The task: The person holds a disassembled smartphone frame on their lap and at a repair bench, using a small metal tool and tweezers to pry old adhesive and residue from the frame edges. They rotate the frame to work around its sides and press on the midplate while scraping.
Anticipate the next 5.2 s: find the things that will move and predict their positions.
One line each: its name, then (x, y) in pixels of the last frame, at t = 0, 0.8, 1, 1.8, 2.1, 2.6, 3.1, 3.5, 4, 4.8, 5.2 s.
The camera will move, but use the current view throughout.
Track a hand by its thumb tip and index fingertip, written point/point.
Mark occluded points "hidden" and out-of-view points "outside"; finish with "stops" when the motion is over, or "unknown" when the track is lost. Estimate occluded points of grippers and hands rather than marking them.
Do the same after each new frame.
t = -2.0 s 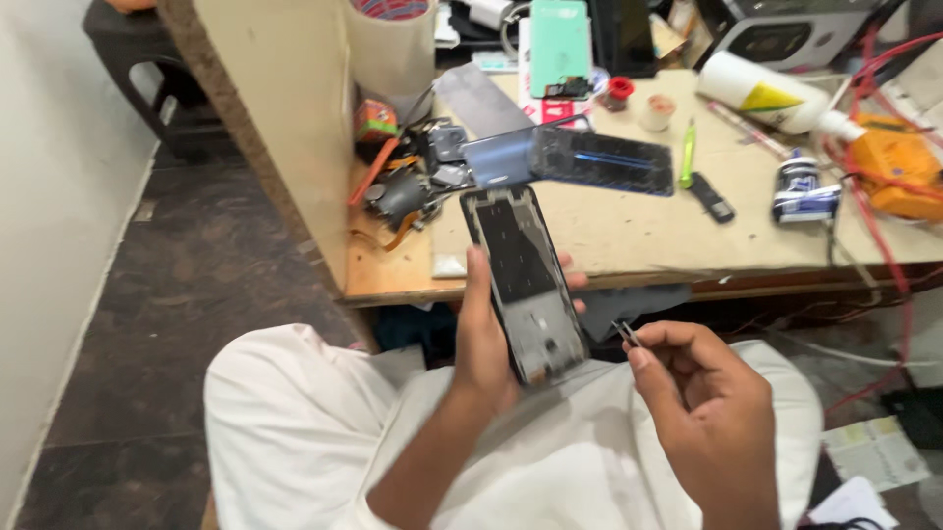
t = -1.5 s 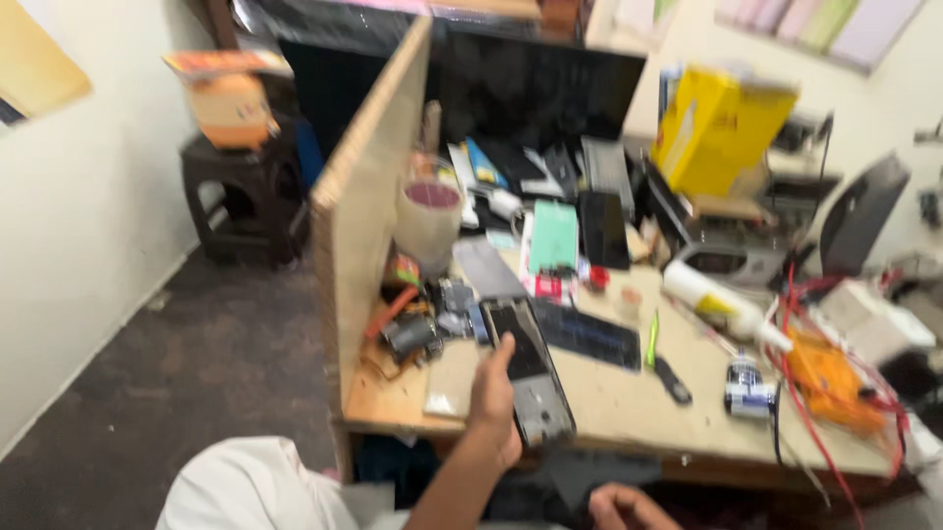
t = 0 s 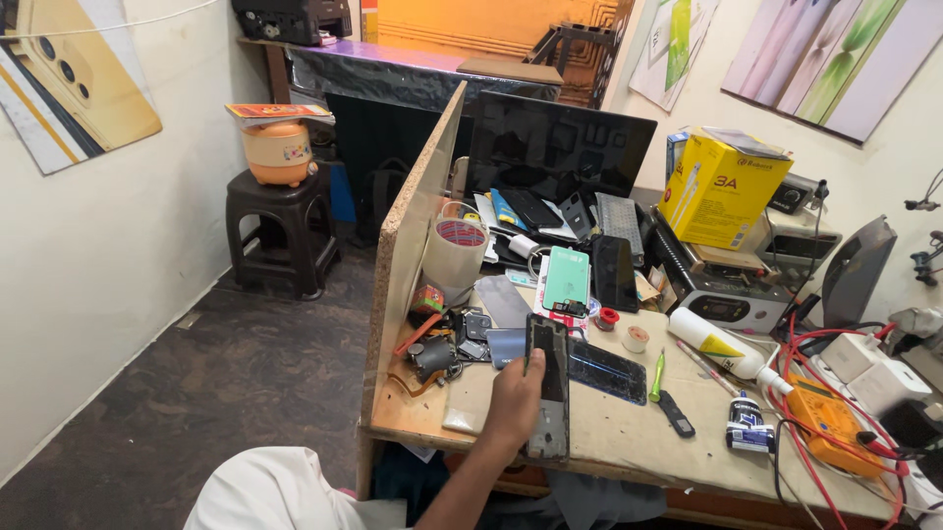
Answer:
disassembled smartphone frame: (547, 389) (545, 405) (545, 408) (546, 408) (547, 406) (550, 406) (555, 403) (554, 398) (552, 403) (554, 413) (555, 413)
metal tweezers: hidden outside outside (598, 522) (619, 510) (687, 495) (691, 423) (689, 445) (713, 477) (722, 474) (730, 489)
left hand: (539, 344)/(551, 371) (529, 413)/(507, 411) (526, 420)/(506, 409) (562, 444)/(550, 442) (542, 442)/(543, 439) (547, 447)/(546, 443) (567, 438)/(563, 429) (545, 431)/(531, 358) (547, 448)/(525, 366) (548, 456)/(524, 382) (546, 455)/(518, 380)
right hand: (530, 509)/(530, 498) outside/(521, 528) (524, 527)/(523, 513) (535, 505)/(534, 497) (545, 498)/(542, 488) (656, 505)/(637, 480) (661, 430)/(762, 395) (656, 448)/(753, 419) (678, 478)/(762, 451) (686, 472)/(784, 450) (694, 489)/(749, 483)

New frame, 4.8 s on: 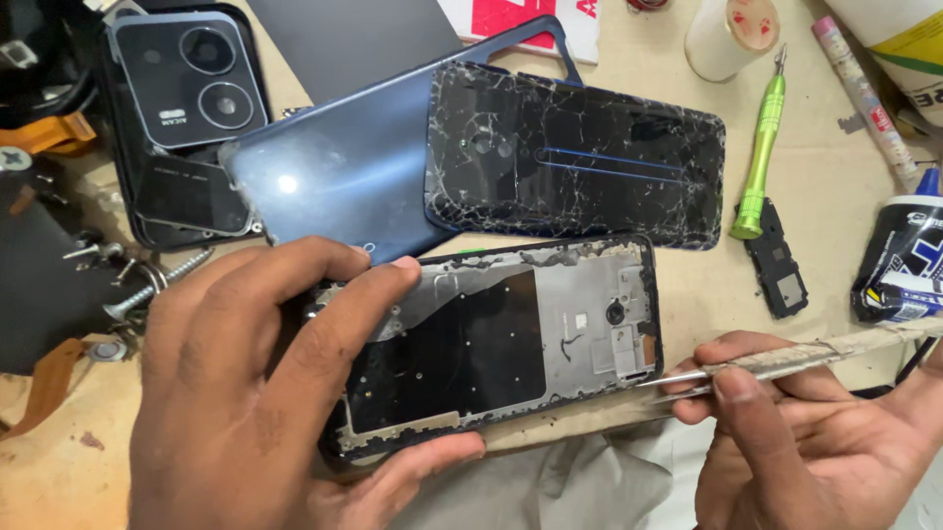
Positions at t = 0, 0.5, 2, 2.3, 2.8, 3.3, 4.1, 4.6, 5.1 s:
disassembled smartphone frame: (483, 346) (486, 338) (490, 331) (491, 335) (493, 336) stops
metal tweezers: (796, 361) (788, 361) (744, 360) (735, 362) (746, 371) (740, 359) (762, 332) (745, 348) (726, 361)
left hand: (472, 453)/(395, 277) (468, 441)/(379, 261) (480, 435)/(399, 255) (478, 435)/(398, 258) (481, 440)/(400, 260) (472, 434)/(400, 260) (480, 439)/(398, 254) stops
right hand: (735, 372)/(939, 315) (727, 369)/(813, 334) (674, 370)/(888, 324) (665, 372)/(874, 326) (684, 368)/(865, 336) (674, 369)/(879, 324) (722, 342)/(729, 307) (695, 358)/(702, 338) (671, 363)/(690, 344)

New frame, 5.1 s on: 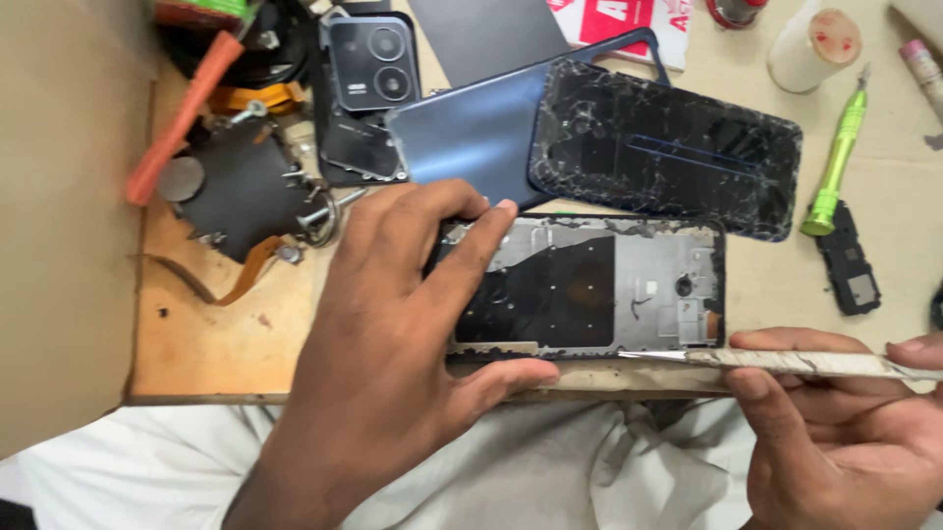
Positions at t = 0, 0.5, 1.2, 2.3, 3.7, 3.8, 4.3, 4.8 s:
disassembled smartphone frame: (575, 287) (577, 290) (560, 296) (547, 310) (552, 310) (553, 313) (550, 310) (544, 310)
metal tweezers: (790, 362) (720, 359) (701, 338) (637, 395) (562, 434) (559, 431) (556, 428) (545, 430)
left hand: (547, 383)/(500, 211) (548, 385)/(501, 211) (458, 380)/(435, 188) (448, 369)/(429, 200) (442, 380)/(430, 213) (439, 379)/(433, 215) (439, 376)/(429, 221) (431, 379)/(411, 225)
right hand: (732, 360)/(753, 344) (668, 364)/(742, 332) (705, 333)/(711, 318) (606, 398)/(742, 426) (555, 450)/(563, 401) (552, 441)/(557, 395) (537, 431)/(556, 385) (527, 428)/(539, 393)

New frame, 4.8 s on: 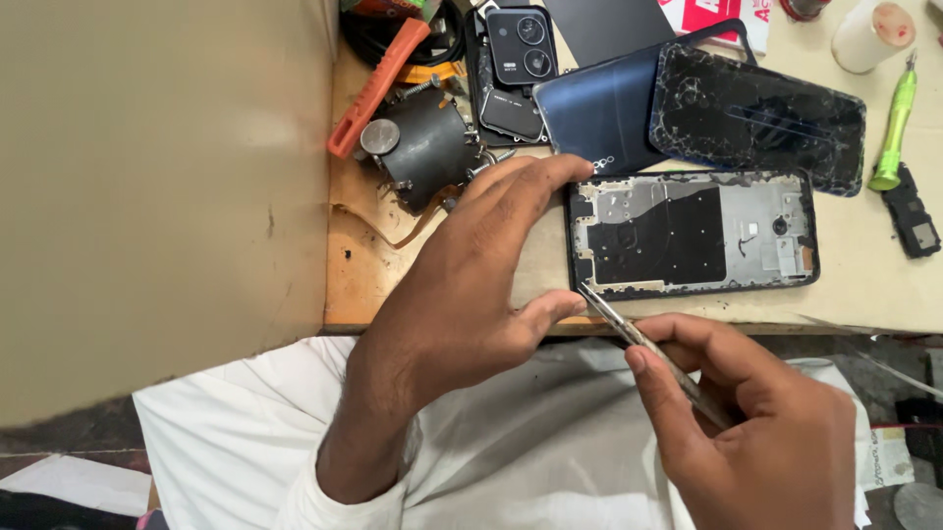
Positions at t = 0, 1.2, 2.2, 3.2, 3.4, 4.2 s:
metal tweezers: (660, 359) (645, 353) (650, 371) (672, 305) (672, 288) (661, 270)
left hand: (575, 307)/(576, 168) (573, 309)/(583, 197) (578, 272)/(573, 253) (568, 324)/(616, 173) (573, 325)/(618, 170) (576, 321)/(612, 173)
right hand: (643, 359)/(651, 329) (635, 353)/(641, 322) (629, 373)/(654, 330) (662, 323)/(663, 287) (668, 303)/(657, 269) (679, 292)/(651, 263)

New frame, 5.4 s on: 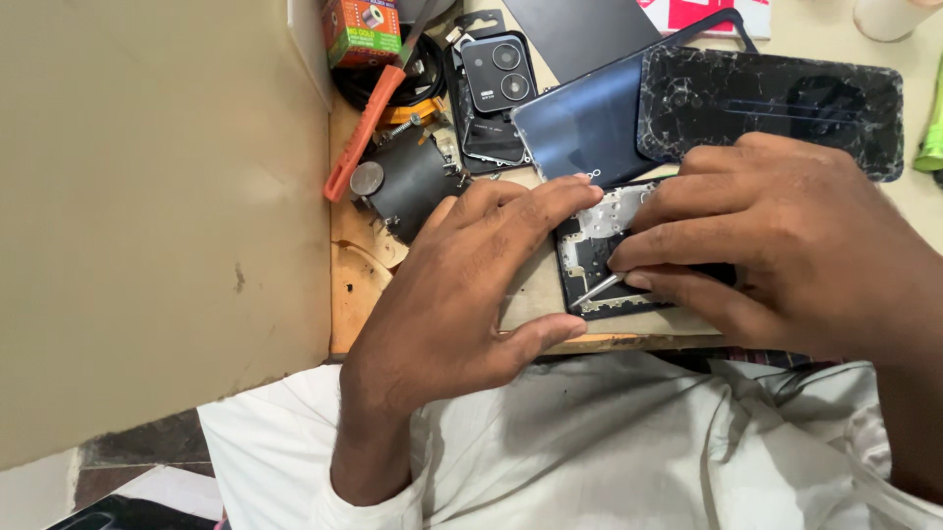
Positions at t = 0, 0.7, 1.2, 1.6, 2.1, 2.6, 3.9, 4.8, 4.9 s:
metal tweezers: (648, 259) (663, 257) (667, 271) (671, 291) (666, 321) (658, 349) (653, 355) (650, 354) (650, 347)
left hand: (579, 337)/(588, 186) (580, 336)/(590, 185) (582, 335)/(589, 183) (582, 337)/(590, 184) (580, 336)/(586, 193) (583, 336)/(575, 193) (579, 336)/(567, 222) stops
right hand: (647, 284)/(630, 266) (646, 282)/(642, 255) (662, 293)/(637, 262) (654, 307)/(630, 277) (645, 327)/(636, 293) (636, 345)/(633, 317) (629, 352)/(626, 320) (624, 354)/(626, 317) (626, 345)/(630, 310)

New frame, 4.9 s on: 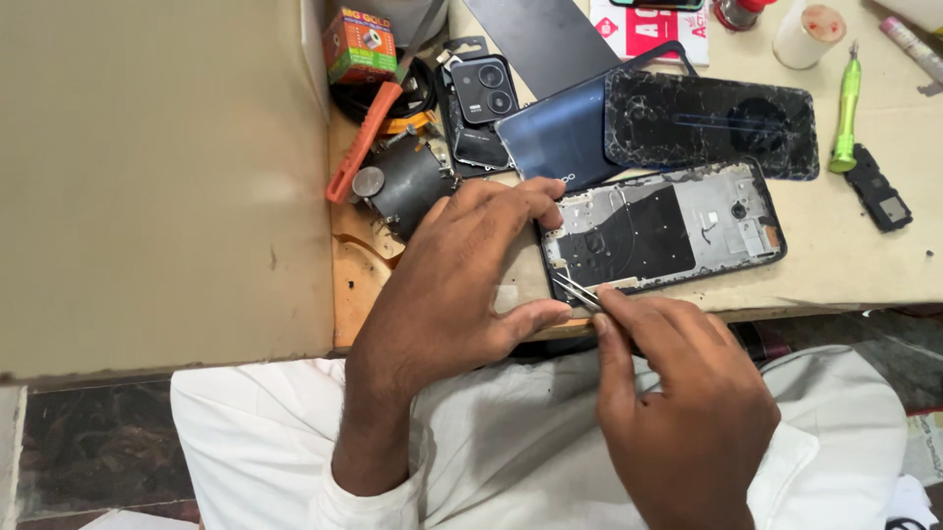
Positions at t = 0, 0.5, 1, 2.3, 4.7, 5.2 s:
disassembled smartphone frame: (663, 231) (662, 233) (661, 227) (662, 211) (616, 188) (637, 216)
metal tweezers: (626, 322) (675, 320) (727, 283) (727, 304) hidden hidden
left hand: (566, 322)/(551, 217) (563, 319)/(563, 239) (582, 320)/(574, 190) (585, 321)/(577, 191) (567, 228)/(585, 206) (572, 262)/(542, 260)
right hand: (606, 322)/(607, 291) (653, 330)/(658, 295) (705, 312)/(702, 291) (691, 345)/(676, 314) unknown

